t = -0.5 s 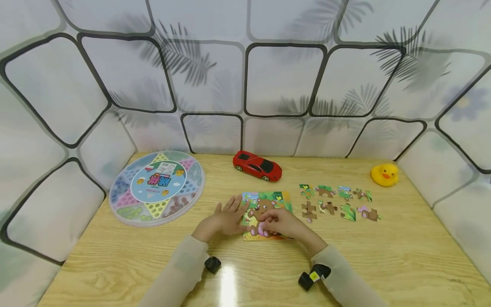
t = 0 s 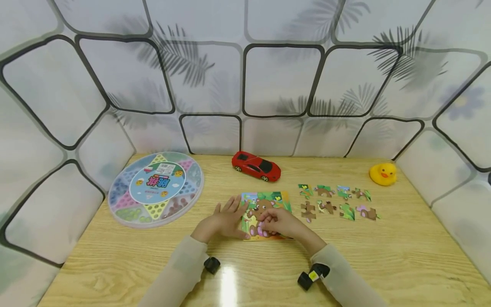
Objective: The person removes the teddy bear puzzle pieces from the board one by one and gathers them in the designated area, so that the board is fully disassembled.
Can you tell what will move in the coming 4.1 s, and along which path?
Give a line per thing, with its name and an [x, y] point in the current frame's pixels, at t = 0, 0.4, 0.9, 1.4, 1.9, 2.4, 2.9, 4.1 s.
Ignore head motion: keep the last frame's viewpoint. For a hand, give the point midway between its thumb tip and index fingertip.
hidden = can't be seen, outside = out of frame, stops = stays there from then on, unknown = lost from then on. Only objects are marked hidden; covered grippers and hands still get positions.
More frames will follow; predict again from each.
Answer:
yellow jigsaw piece with bear's foot: [255, 224] [255, 225] [255, 224] [283, 217] [326, 208] [366, 208] [387, 206] [389, 209]
right hand: [260, 224] [260, 223] [262, 220] [290, 211] [329, 202] [371, 200] [391, 202] [395, 206]

